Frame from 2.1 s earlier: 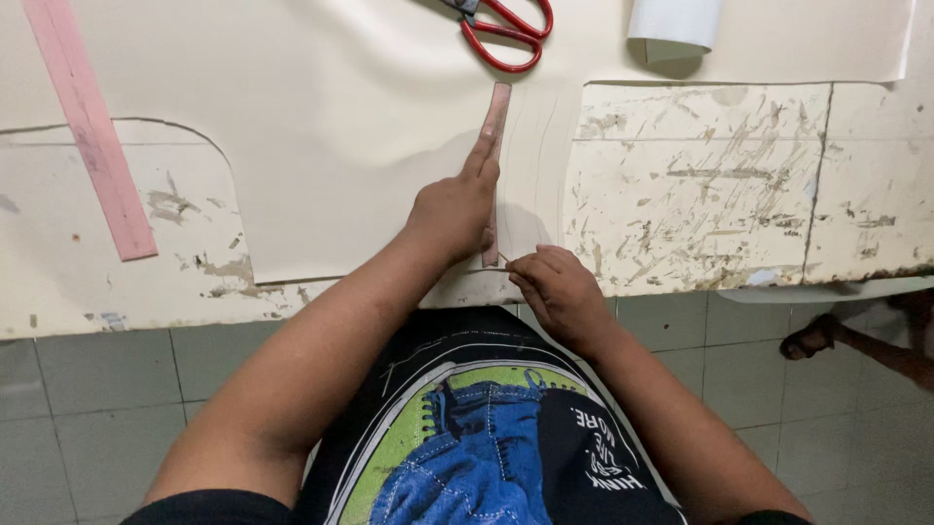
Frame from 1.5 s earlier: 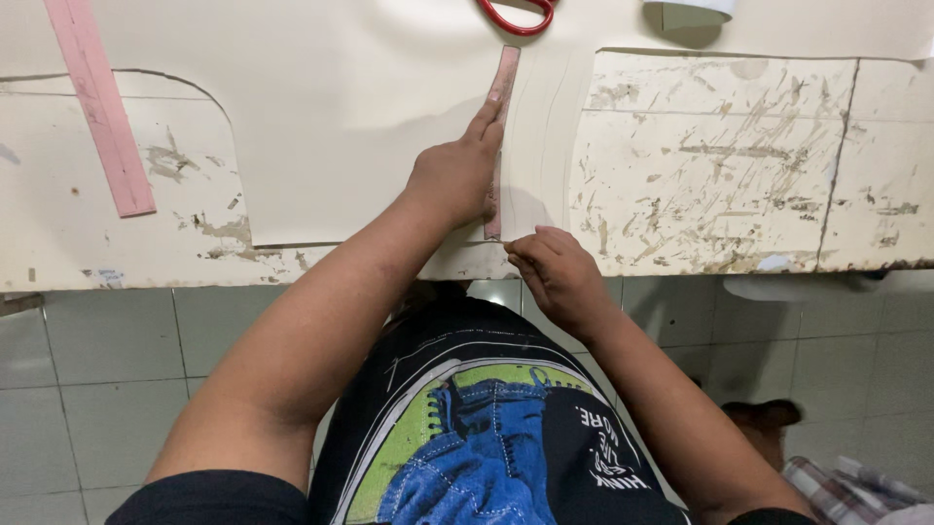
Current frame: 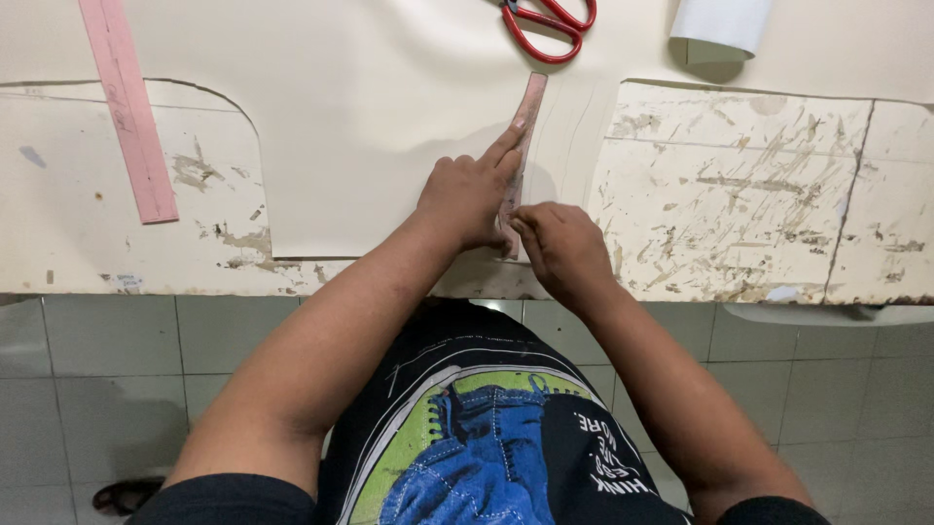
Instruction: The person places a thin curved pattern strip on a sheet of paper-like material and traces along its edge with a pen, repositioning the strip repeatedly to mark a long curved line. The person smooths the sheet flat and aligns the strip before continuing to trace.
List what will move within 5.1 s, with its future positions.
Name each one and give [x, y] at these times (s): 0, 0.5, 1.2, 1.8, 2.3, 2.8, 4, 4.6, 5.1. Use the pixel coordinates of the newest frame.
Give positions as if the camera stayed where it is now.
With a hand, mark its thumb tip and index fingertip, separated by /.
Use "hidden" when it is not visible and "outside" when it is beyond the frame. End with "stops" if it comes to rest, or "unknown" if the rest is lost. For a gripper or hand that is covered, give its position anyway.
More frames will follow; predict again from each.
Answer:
curved pink pattern strip: [518, 165] [520, 162] [512, 149] [500, 153] [478, 162] [479, 160] [482, 161] [484, 140] [484, 150]
thin marking pen: [514, 219] [541, 207] [511, 158] hidden hidden hidden hidden hidden [499, 68]
left hand: [501, 260]/[513, 150] [492, 248]/[512, 166] [534, 247]/[544, 210] [496, 218]/[507, 168] [470, 247]/[473, 157] [471, 245]/[475, 159] [470, 247]/[474, 168] [503, 238]/[504, 200] [510, 186]/[474, 135]
right hand: [516, 224]/[518, 217] [548, 213]/[551, 209] [515, 166]/[516, 164] [564, 167]/[549, 150] [494, 254]/[487, 210] [509, 248]/[502, 202] [521, 219]/[512, 192] [466, 163]/[473, 165] [496, 64]/[503, 62]

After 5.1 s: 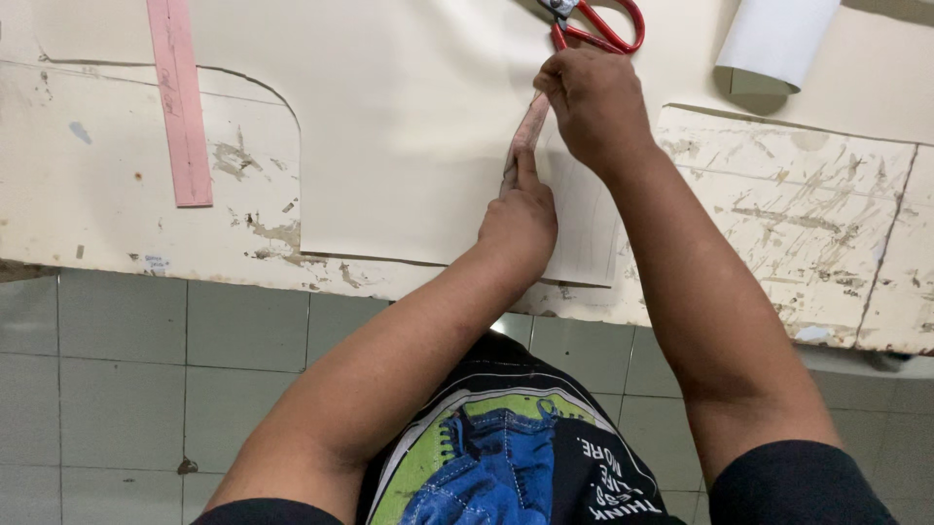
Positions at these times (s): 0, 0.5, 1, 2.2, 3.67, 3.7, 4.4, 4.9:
thin marking pen: [543, 83] [553, 76] [559, 93] [524, 279] [510, 227] [508, 228] [571, 155] [522, 140]
left hand: [540, 201]/[508, 148] [532, 200]/[527, 198] [494, 248]/[518, 181] [495, 247]/[512, 174] [503, 272]/[519, 157] [503, 271]/[520, 155] [511, 223]/[522, 184] [518, 240]/[531, 187]
right hand: [541, 79]/[547, 77] [554, 59]/[563, 58] [560, 84]/[570, 84] [529, 291]/[535, 288] [512, 235]/[515, 230] [511, 234]/[515, 228] [563, 158]/[568, 157] [521, 139]/[527, 135]

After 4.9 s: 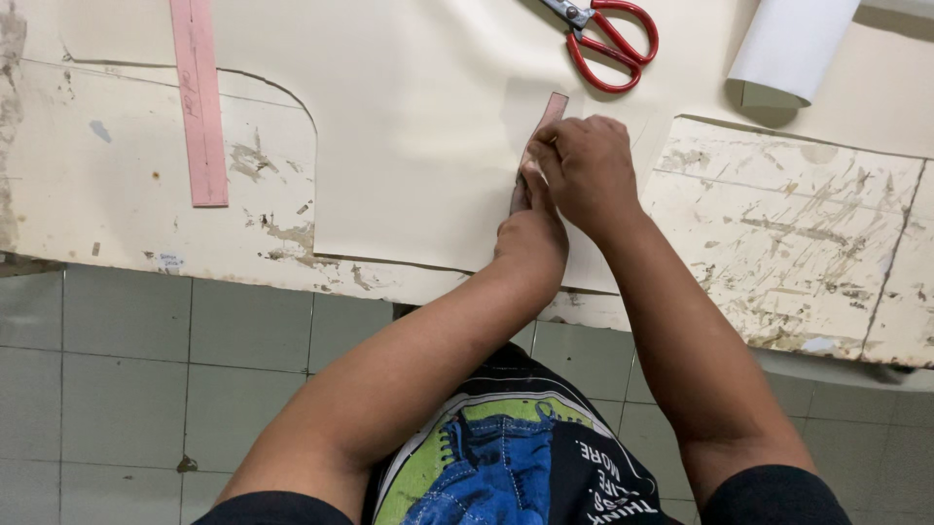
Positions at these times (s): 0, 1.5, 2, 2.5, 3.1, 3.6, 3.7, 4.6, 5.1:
curved pink pattern strip: [525, 178] [477, 181] [491, 179] [496, 177] [495, 176] [495, 176] [496, 176] [500, 157] [492, 174]
thin marking pen: [534, 147] hidden hidden hidden hidden hidden hidden [483, 177] [493, 142]
left hand: [527, 246]/[541, 193] [468, 272]/[472, 181] [476, 266]/[487, 179] [477, 268]/[485, 187] [479, 271]/[485, 189] [478, 268]/[484, 189] [478, 267]/[484, 189] [498, 263]/[504, 227] [509, 219]/[489, 160]
right hand: [534, 147]/[540, 143] [526, 249]/[532, 204] [520, 244]/[527, 208] [520, 245]/[526, 208] [519, 246]/[527, 207] [520, 245]/[527, 207] [520, 246]/[527, 208] [485, 180]/[489, 178] [495, 147]/[498, 145]

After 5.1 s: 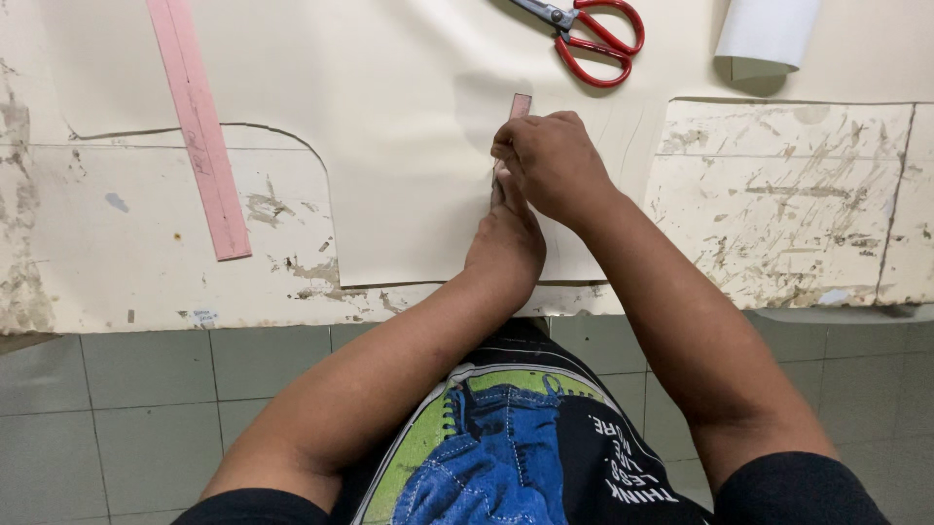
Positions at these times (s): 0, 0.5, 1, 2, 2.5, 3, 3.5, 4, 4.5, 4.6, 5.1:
curved pink pattern strip: [499, 181] [503, 171] [506, 172] [509, 180] [508, 180] [507, 183] [506, 185] [502, 186] [466, 186] stops
thin marking pen: [498, 152] [521, 89] [540, 91] [526, 284] [515, 285] [510, 270] [518, 245] [508, 181] hidden hidden hidden
left hand: [521, 223]/[493, 168] [512, 235]/[508, 209] [492, 239]/[505, 174] [507, 271]/[510, 167] [502, 270]/[510, 170] [501, 235]/[509, 177] [506, 279]/[509, 169] [506, 273]/[505, 154] [475, 282]/[466, 168] stops
right hand: [500, 156]/[503, 154] [526, 82]/[528, 83] [541, 82]/[548, 81] [530, 297]/[534, 291] [517, 306]/[516, 294] [511, 275]/[514, 268] [524, 248]/[527, 245] [506, 184]/[510, 178] [531, 254]/[523, 235] [522, 260]/[513, 237] [517, 256]/[512, 236]

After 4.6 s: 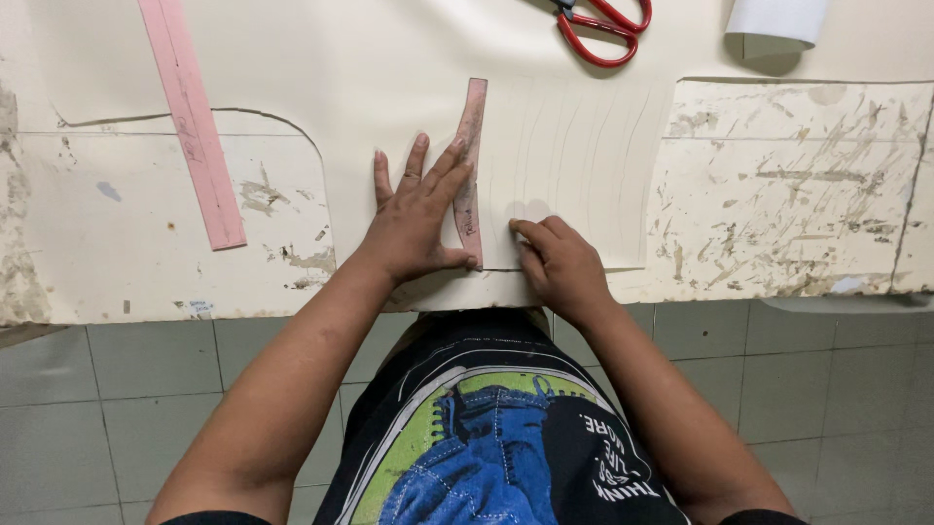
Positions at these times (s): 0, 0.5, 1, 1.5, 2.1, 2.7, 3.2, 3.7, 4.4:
curved pink pattern strip: [467, 174] [471, 170] [470, 170] [472, 169] [471, 161] stops
thin marking pen: hidden hidden hidden hidden [496, 125] [459, 141] [486, 62] [475, 96] [504, 70]
left hand: [472, 273]/[467, 163] [473, 271]/[468, 159] [473, 269]/[469, 159] [474, 269]/[469, 159] [492, 199]/[468, 144] [488, 221]/[486, 168] [489, 184]/[471, 155] [494, 186]/[484, 158] [472, 222]/[480, 189]
right hand: [523, 248]/[514, 225] [519, 244]/[513, 224] [518, 245]/[514, 223] [518, 246]/[514, 224] [499, 127]/[499, 118] [460, 136]/[464, 139] [490, 56]/[491, 59] [478, 88]/[481, 88] [507, 61]/[510, 62]

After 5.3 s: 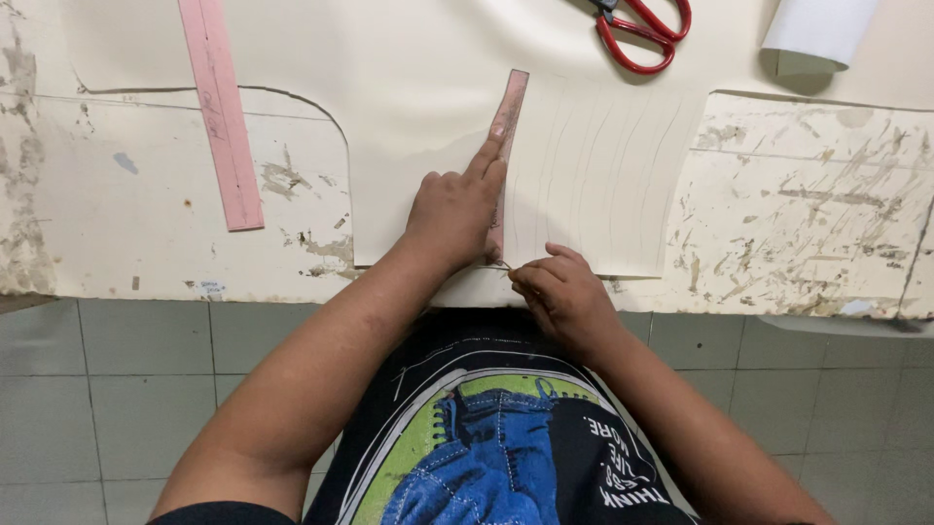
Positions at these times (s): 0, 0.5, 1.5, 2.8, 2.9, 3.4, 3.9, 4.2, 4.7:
curved pink pattern strip: [499, 166] [499, 164] [499, 166] [497, 156] [495, 158] [497, 157] [521, 175] [531, 176] [531, 172]
thin marking pen: [511, 270] [512, 271] [495, 237] [523, 135] [503, 149] [521, 62] hidden hidden hidden
left hand: [484, 250]/[492, 166] [486, 239]/[495, 173] [491, 223]/[495, 175] [520, 208]/[507, 146] [522, 202]/[507, 146] [496, 221]/[500, 164] [510, 274]/[527, 165] [526, 271]/[535, 166] [525, 270]/[533, 160]
right hand: [517, 285]/[514, 275] [519, 290]/[517, 280] [502, 253]/[498, 242] [521, 141]/[521, 135] [502, 146]/[502, 143] [523, 56]/[527, 60] [556, 197]/[556, 170] [546, 215]/[546, 173] [556, 207]/[546, 169]

